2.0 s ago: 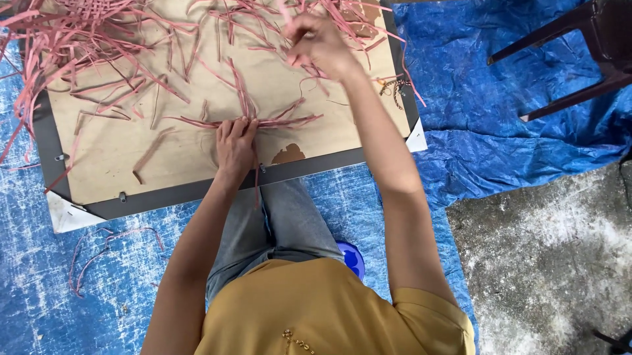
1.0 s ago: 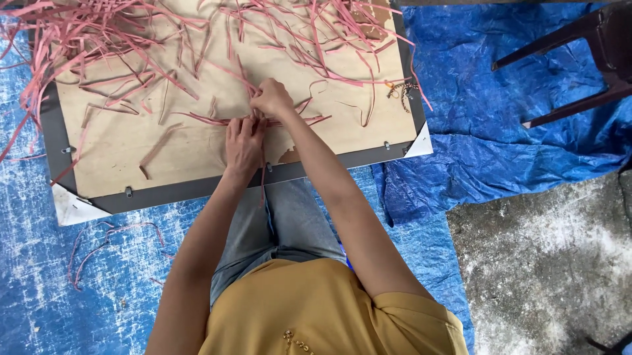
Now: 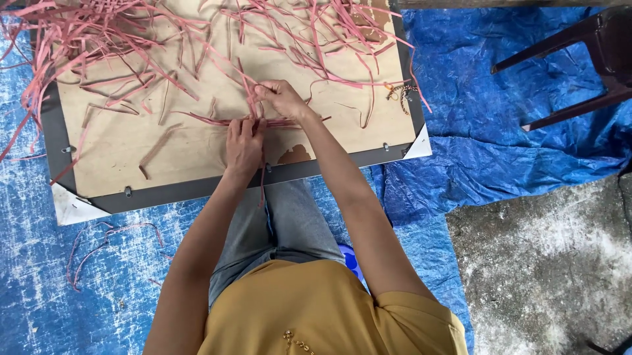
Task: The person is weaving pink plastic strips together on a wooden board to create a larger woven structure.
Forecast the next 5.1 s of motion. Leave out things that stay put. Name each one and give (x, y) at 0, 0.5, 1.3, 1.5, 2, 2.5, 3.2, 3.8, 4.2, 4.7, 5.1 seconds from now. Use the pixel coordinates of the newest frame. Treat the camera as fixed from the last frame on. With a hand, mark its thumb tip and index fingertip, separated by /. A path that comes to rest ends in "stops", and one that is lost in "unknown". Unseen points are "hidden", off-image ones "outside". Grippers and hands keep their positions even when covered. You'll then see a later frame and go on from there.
pink plastic strip: (240, 72) (263, 61) (252, 113) (252, 116) hidden hidden hidden hidden hidden hidden hidden
left hand: (262, 126)/(264, 121) (261, 127)/(264, 121) (260, 127)/(266, 118) (260, 127)/(266, 120) (257, 125)/(262, 119) (260, 128)/(266, 122) (258, 128)/(252, 117) (261, 129)/(252, 121) (257, 132)/(250, 122) (253, 133)/(249, 124) (248, 134)/(249, 125)
right hand: (254, 87)/(248, 87) (268, 71)/(264, 77) (257, 113)/(255, 115) (262, 110)/(253, 112) (266, 111)/(261, 116) (270, 114)/(267, 116) (272, 117)/(270, 123) (268, 129)/(264, 121) (263, 130)/(260, 120) stops

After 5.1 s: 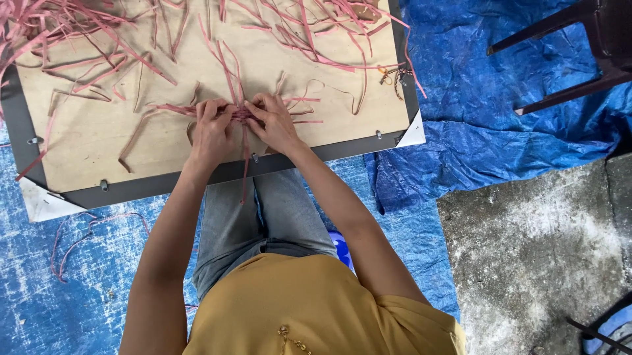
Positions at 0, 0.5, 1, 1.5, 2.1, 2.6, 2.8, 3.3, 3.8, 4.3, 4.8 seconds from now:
left hand: (231, 120)/(232, 110) (238, 120)/(234, 112) (239, 117)/(233, 109) (225, 109)/(228, 105) (236, 91)/(231, 93) (232, 109)/(228, 100) (232, 112)/(232, 111) (235, 112)/(235, 112) (237, 115)/(238, 114) (235, 119)/(234, 109) (237, 116)/(233, 106)

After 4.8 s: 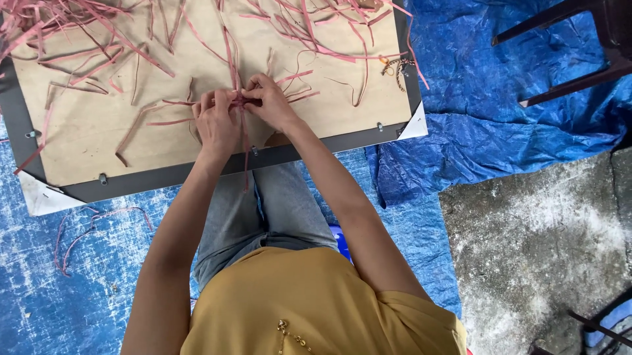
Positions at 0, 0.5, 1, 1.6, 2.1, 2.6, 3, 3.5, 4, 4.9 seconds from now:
left hand: (235, 110)/(231, 100) (234, 110)/(230, 96) (241, 105)/(245, 100) (239, 104)/(242, 96) stops
right hand: (244, 107)/(240, 94) (242, 108)/(236, 94) (245, 104)/(242, 93) (248, 104)/(245, 90) (235, 80)/(227, 75) (231, 81)/(226, 78) (234, 82)/(235, 80) (232, 67)/(230, 64) (233, 68)/(232, 69) (250, 39)/(239, 26)

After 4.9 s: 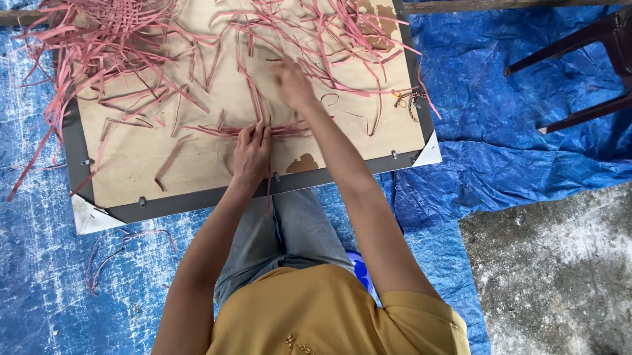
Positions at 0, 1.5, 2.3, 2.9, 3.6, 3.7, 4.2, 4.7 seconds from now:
pink plastic strip: hidden (306, 46) (256, 75) (263, 77) (266, 80) (264, 86) (246, 99) (248, 94)
right hand: (275, 79)/(266, 69) (304, 43)/(299, 41) (268, 94)/(264, 93) (285, 94)/(277, 88) (272, 99)/(269, 95) (270, 99)/(267, 96) (263, 109)/(261, 101) (266, 111)/(264, 106)

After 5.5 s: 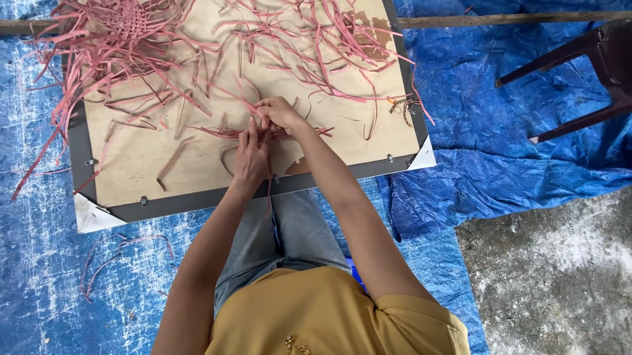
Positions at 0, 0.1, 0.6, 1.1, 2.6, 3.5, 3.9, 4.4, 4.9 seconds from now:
pink plastic strip: (245, 104) (242, 108) (240, 116) (231, 131) hidden hidden hidden hidden hidden
right hand: (259, 111)/(254, 109) (254, 111)/(247, 111) (258, 119)/(249, 121) (259, 122)/(246, 124) (266, 109)/(259, 106) (280, 122)/(272, 129) (277, 120)/(276, 123) (272, 122)/(273, 127) (276, 132)/(279, 134)

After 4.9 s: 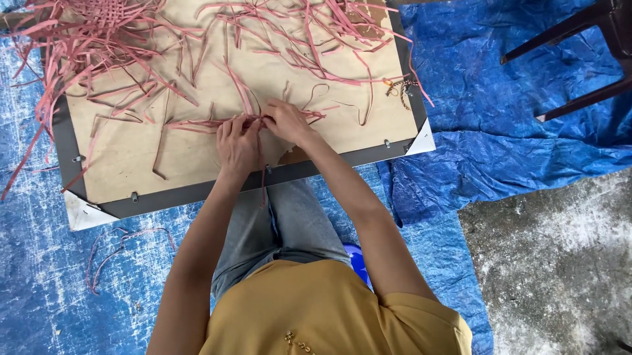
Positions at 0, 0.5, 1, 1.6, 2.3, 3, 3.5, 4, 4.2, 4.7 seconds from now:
left hand: (256, 126)/(259, 122) (254, 129)/(251, 118) (252, 129)/(245, 127) (253, 133)/(250, 128) (254, 135)/(249, 121) (257, 136)/(252, 118) (258, 134)/(260, 118) stops
right hand: (264, 118)/(267, 121) (263, 128)/(265, 124) (262, 131)/(262, 124) (261, 131)/(264, 127) (262, 133)/(258, 118) (261, 132)/(255, 115) (264, 129)/(253, 110) (249, 92)/(252, 95) (251, 87)/(255, 86) (266, 71)/(264, 65)

